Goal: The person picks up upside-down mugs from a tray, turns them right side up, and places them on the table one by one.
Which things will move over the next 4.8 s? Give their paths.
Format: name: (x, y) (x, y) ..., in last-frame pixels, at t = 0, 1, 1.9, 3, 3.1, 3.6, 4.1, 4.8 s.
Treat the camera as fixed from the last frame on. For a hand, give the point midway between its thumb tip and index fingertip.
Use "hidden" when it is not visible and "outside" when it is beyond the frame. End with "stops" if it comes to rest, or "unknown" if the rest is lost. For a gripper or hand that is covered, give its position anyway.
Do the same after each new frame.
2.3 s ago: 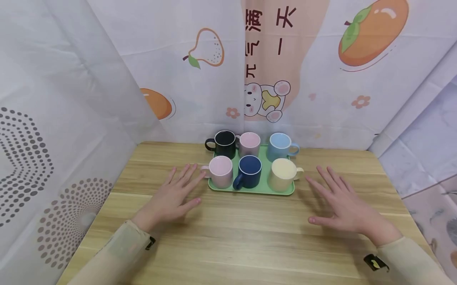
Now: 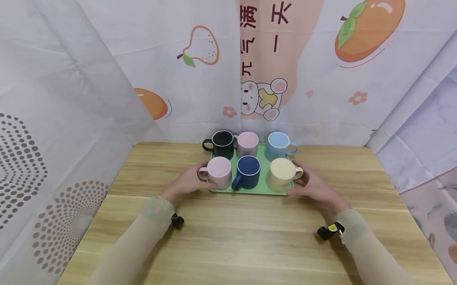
green tray: (251, 170) (255, 183) (258, 191) stops
light blue mug: (278, 146) (284, 157) (287, 164) stops
black mug: (223, 144) (225, 155) (226, 162) stops
cream mug: (281, 174) (289, 189) (293, 198) stops
navy blue mug: (248, 172) (253, 185) (255, 194) stops
pink mug: (219, 173) (222, 186) (223, 195) stops
pink mug: (247, 144) (252, 156) (254, 163) stops
left hand: (213, 175) (216, 190) (214, 199) (215, 196) (215, 194) (222, 192) stops
right hand: (290, 176) (294, 188) (299, 197) (302, 200) (305, 195) (305, 166) (303, 167) (308, 168)

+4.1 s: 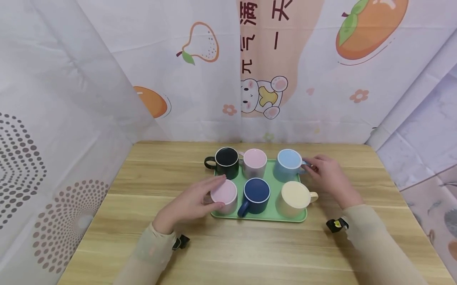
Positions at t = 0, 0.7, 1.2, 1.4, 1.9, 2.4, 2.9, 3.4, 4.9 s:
light blue mug: (288, 164) (289, 166) (297, 156) (297, 154) (290, 150) (306, 147) (296, 147) (285, 149) (273, 151)
left hand: (223, 192) (223, 194) (223, 194) (223, 194) (223, 194) (224, 194) (224, 194) (227, 191) (271, 175)
right hand: (303, 165) (309, 167) (317, 156) (317, 155) (293, 165) (284, 167) (280, 170) (270, 174) (265, 178)

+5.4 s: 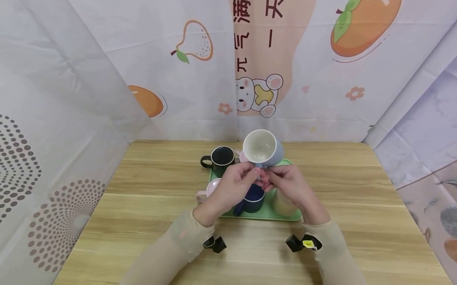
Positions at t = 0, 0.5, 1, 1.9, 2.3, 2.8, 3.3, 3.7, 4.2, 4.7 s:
light blue mug: (263, 149) (254, 143) (222, 137) (177, 136) (176, 141) (178, 145) stops
left hand: (262, 174) (251, 167) (217, 158) (173, 150) (173, 153) (174, 156) (175, 157) (173, 157) (169, 153) (194, 156)
right hand: (263, 175) (272, 167) (282, 178) (286, 196) stops

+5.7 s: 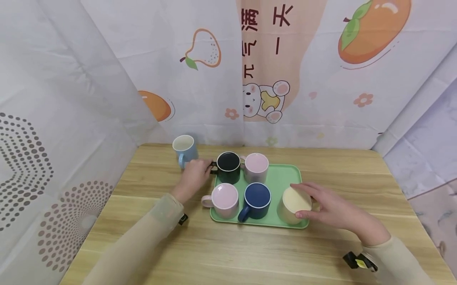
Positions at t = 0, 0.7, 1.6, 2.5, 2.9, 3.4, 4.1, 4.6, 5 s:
black mug: (228, 167) (221, 157) (211, 152) (225, 152) (234, 151) (238, 156) (252, 150) (256, 150) (260, 149)
left hand: (208, 167) (201, 151) (224, 165) (233, 177) (240, 177) (247, 177) (253, 172) (254, 174) (247, 174)
right hand: (294, 202) (293, 202) (292, 202) (291, 202) (272, 186) (250, 180) (253, 173) (255, 176) (262, 175)

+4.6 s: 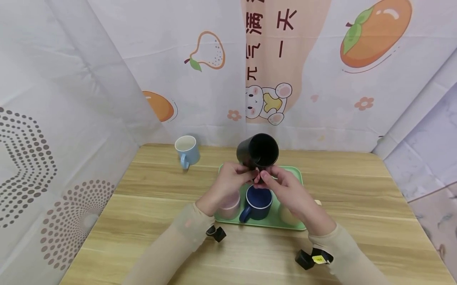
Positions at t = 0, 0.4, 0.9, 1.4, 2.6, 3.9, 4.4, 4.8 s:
black mug: (258, 151) (262, 150) (275, 146) (289, 142) (319, 151) (324, 158) stops
left hand: (256, 174) (249, 174) (234, 187) (230, 195) stops
right hand: (258, 176) (264, 175) (275, 172) (288, 165) (322, 165) (332, 169) (337, 168) (325, 180)

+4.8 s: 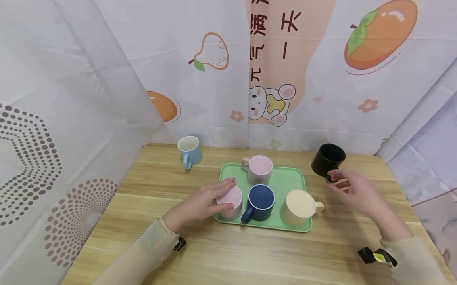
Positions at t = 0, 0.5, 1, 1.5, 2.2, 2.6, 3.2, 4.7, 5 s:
cream mug: (298, 208) (298, 208) (298, 208) (298, 208) (299, 208) (299, 208) (296, 206) (294, 193) (295, 189)
right hand: (328, 182) (316, 202) (315, 207) (317, 208) (315, 210) (315, 208) (314, 203) (314, 182) (315, 177)

